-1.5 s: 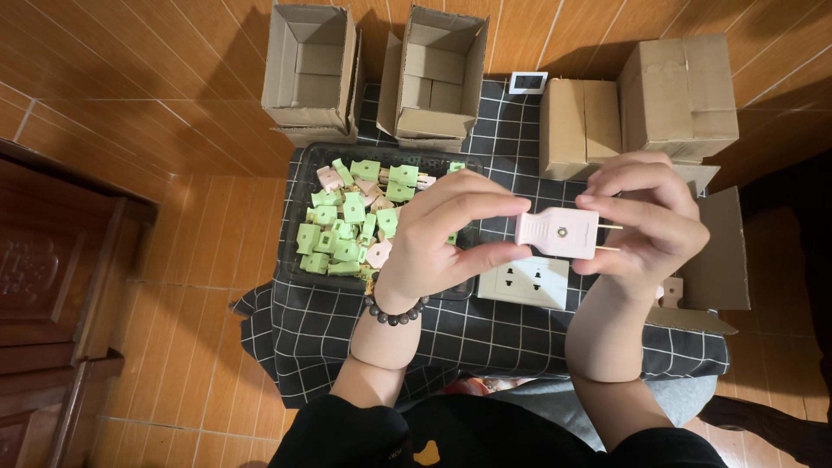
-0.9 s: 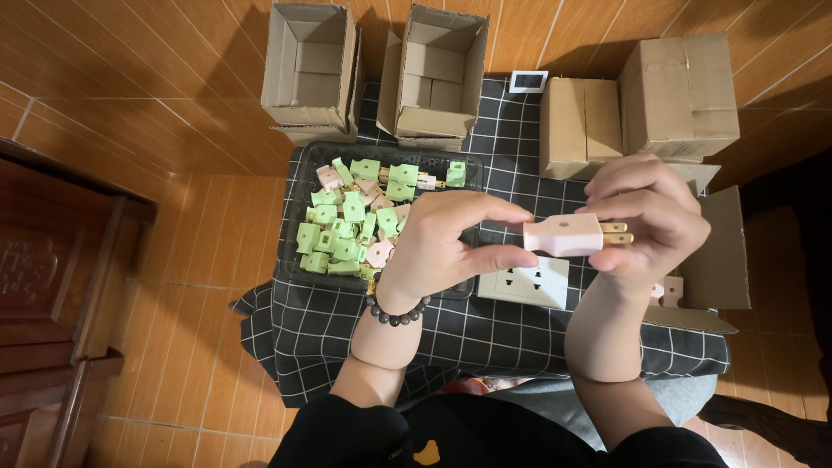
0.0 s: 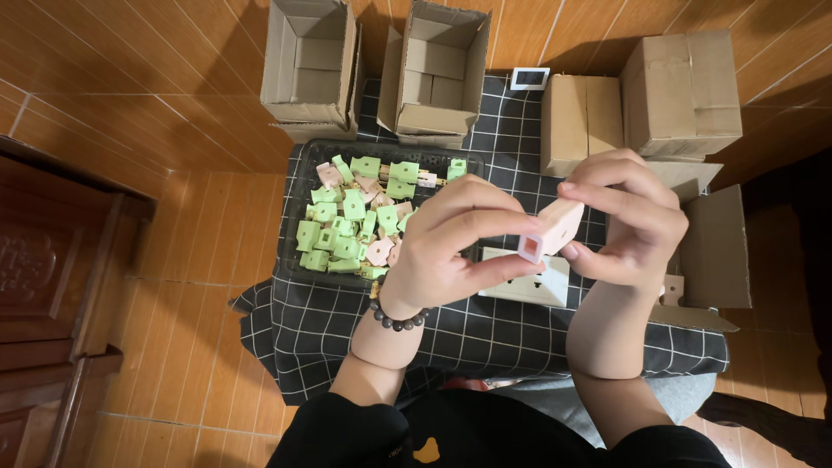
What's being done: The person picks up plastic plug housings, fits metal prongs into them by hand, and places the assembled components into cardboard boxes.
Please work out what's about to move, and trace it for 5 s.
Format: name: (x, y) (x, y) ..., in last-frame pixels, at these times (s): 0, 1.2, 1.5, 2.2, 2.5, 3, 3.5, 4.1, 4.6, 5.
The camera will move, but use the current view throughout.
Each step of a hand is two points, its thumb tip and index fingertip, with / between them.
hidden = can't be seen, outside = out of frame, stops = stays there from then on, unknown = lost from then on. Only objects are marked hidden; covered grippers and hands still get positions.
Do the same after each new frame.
left hand: (540, 262)/(539, 223) (529, 247)/(530, 208) (525, 231)/(532, 219) (527, 239)/(529, 207) (527, 239)/(524, 201) (535, 221)/(547, 183) (554, 241)/(563, 212) (527, 224)/(543, 198) (528, 235)/(534, 211) (546, 251)/(544, 216)
right hand: (563, 233)/(563, 189) (568, 229)/(590, 192) (585, 237)/(593, 210) (580, 235)/(580, 198) (573, 247)/(580, 188) (552, 254)/(580, 206) (532, 266)/(596, 225) (542, 236)/(566, 210) (558, 250)/(575, 219) (532, 255)/(570, 241)

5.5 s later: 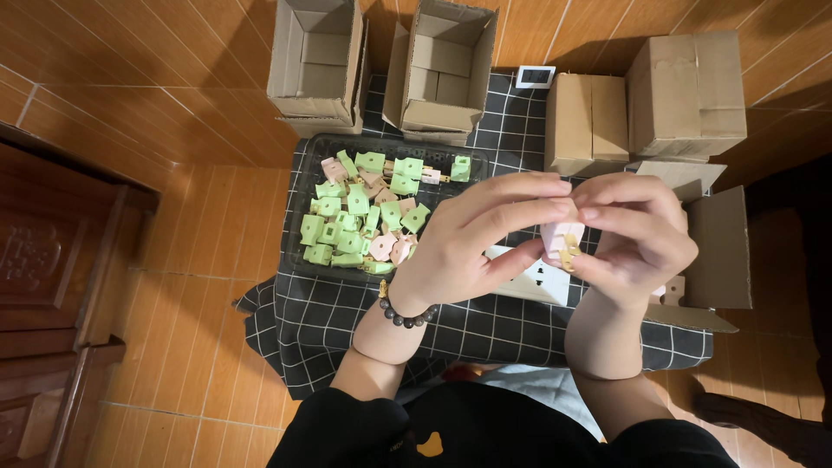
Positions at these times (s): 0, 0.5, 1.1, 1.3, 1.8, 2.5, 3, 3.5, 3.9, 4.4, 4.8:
pink two-prong plug: (562, 235) (570, 238) (563, 234) (557, 234) (550, 239) (565, 238) (571, 221) (553, 235) (566, 234) (569, 224) (555, 226)
left hand: (555, 241)/(562, 209) (557, 267)/(563, 208) (554, 247)/(560, 207) (544, 249)/(543, 204) (542, 272)/(529, 207) (534, 241)/(538, 200) (537, 241)/(541, 212) (561, 272)/(564, 250) (539, 262)/(536, 225) (524, 230)/(536, 220) (534, 246)/(542, 227)
right hand: (555, 248)/(586, 214) (560, 277)/(594, 213) (552, 251)/(588, 217) (559, 250)/(590, 212) (567, 270)/(572, 219) (573, 262)/(608, 219) (574, 234)/(602, 194) (544, 261)/(544, 194) (575, 252)/(593, 199) (570, 234)/(599, 209) (558, 239)/(564, 186)

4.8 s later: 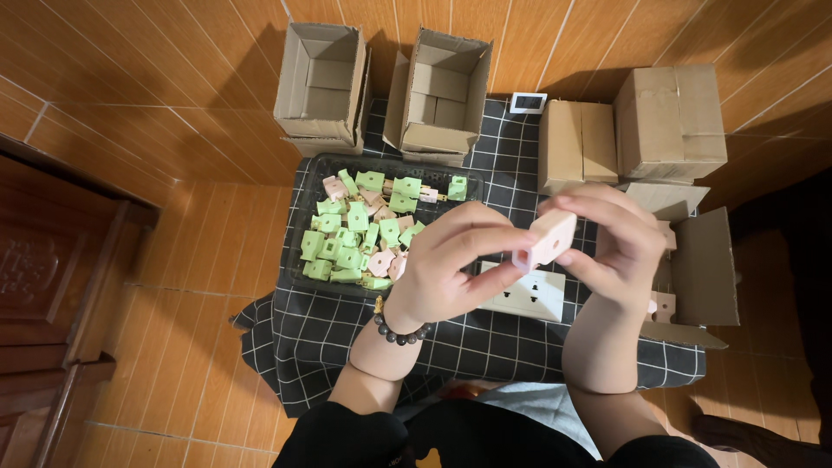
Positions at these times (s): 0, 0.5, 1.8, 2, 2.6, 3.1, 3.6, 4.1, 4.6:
pink two-prong plug: (547, 239) (551, 250) (497, 261) (500, 270) hidden hidden hidden hidden (546, 281)
left hand: (528, 257)/(535, 238) (555, 268)/(560, 230) (500, 279)/(505, 248) (495, 282)/(507, 258) (526, 301)/(512, 284) (526, 293)/(534, 267) (531, 291)/(538, 296) (556, 284)/(566, 267) (567, 293)/(549, 271)
right hand: (551, 252)/(556, 202) (546, 261)/(549, 212) (514, 304)/(532, 268) (512, 302)/(535, 263) (510, 306)/(536, 258) (513, 306)/(540, 259) (523, 302)/(553, 254) (530, 292)/(552, 255) (527, 305)/(550, 259)

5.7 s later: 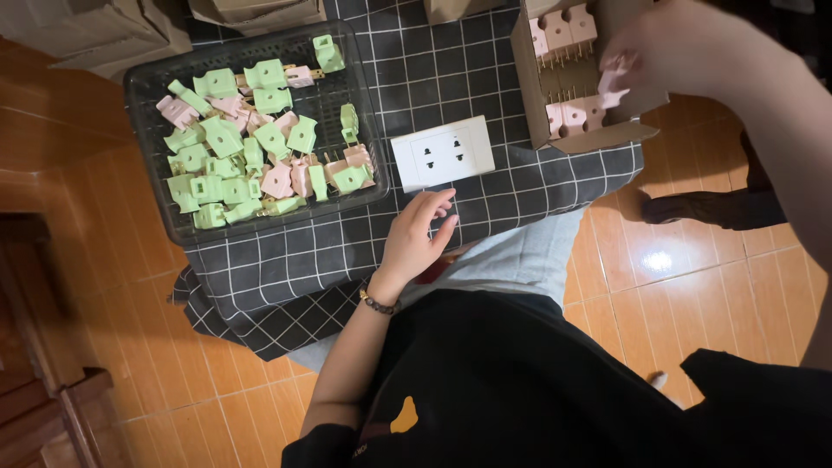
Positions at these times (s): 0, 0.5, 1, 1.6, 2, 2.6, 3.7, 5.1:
pink two-prong plug: (615, 81) (596, 105) (585, 114) (585, 114) (585, 114) hidden hidden hidden
pink two-prong plug: (299, 77) (299, 77) (299, 77) (319, 91) (343, 108) (424, 113) (423, 71) (433, 126)
left hand: (453, 218)/(454, 193) (451, 215)/(452, 193) (434, 223)/(441, 217) (296, 81)/(297, 74) (330, 118)/(301, 50) (397, 151)/(365, 82) (253, 347)/(178, 377) (564, 235)/(557, 238)
right hand: (617, 84)/(606, 72) (597, 103)/(588, 83) (466, 204)/(472, 207) (433, 218)/(447, 231) (422, 222)/(440, 204) (438, 134)/(435, 72) (438, 88)/(440, 38) (447, 142)/(455, 104)

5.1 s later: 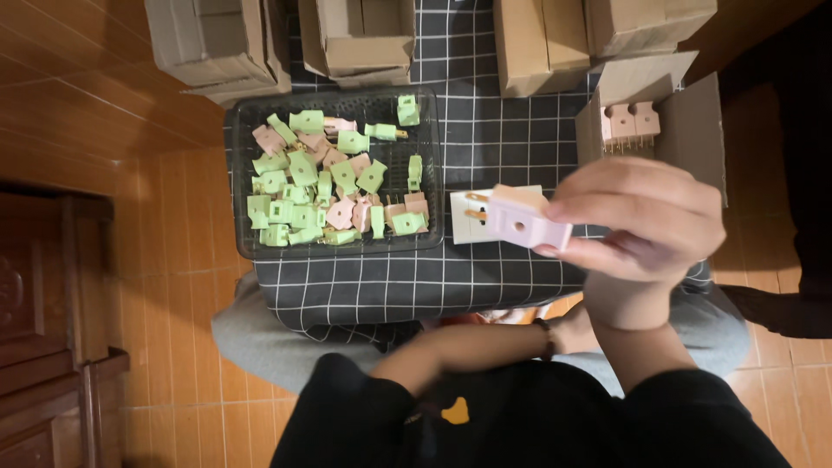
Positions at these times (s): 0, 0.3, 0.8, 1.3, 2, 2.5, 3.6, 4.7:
pink two-prong plug: (525, 221) (552, 218) (533, 162) (517, 184) (498, 181) (487, 186) (490, 195) (509, 187)
left hand: (607, 317)/(599, 317) (549, 289)/(534, 312) (451, 277)/(436, 258) (485, 224)/(471, 158) (466, 212)/(449, 155) (454, 202)/(444, 174) (488, 221)/(484, 170) (482, 198)/(502, 168)
right hand: (540, 242)/(555, 213) (561, 232)/(585, 201) (548, 182)/(571, 138) (536, 196)/(547, 157) (517, 213)/(530, 151) (513, 194)/(517, 148) (490, 195)/(493, 134) (484, 224)/(542, 177)

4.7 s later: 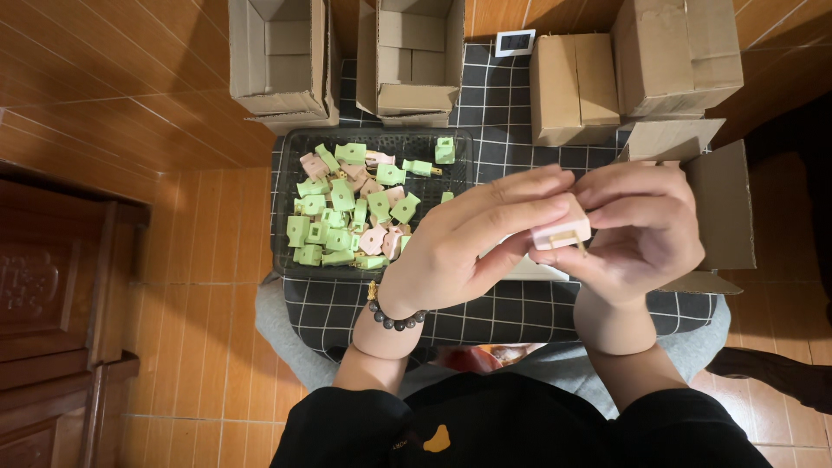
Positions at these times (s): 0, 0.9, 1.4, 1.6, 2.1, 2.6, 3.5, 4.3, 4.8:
pink two-prong plug: (560, 222) (546, 230) (540, 224) (537, 223) (547, 227) (537, 233) (554, 237) (539, 228) (552, 216)
left hand: (533, 231)/(559, 204) (510, 234)/(519, 202) (513, 243)/(506, 196) (505, 224)/(508, 197) (520, 249)/(511, 200) (524, 262)/(499, 210) (526, 255)/(522, 205) (547, 271)/(544, 237) (531, 256)/(525, 192)
right hand: (533, 254)/(592, 216) (575, 253)/(577, 197) (564, 237)/(570, 188) (555, 235)/(577, 201) (558, 249)/(585, 192) (547, 256)/(562, 199) (557, 276)/(596, 206) (538, 233)/(549, 186) (565, 237)/(592, 196)

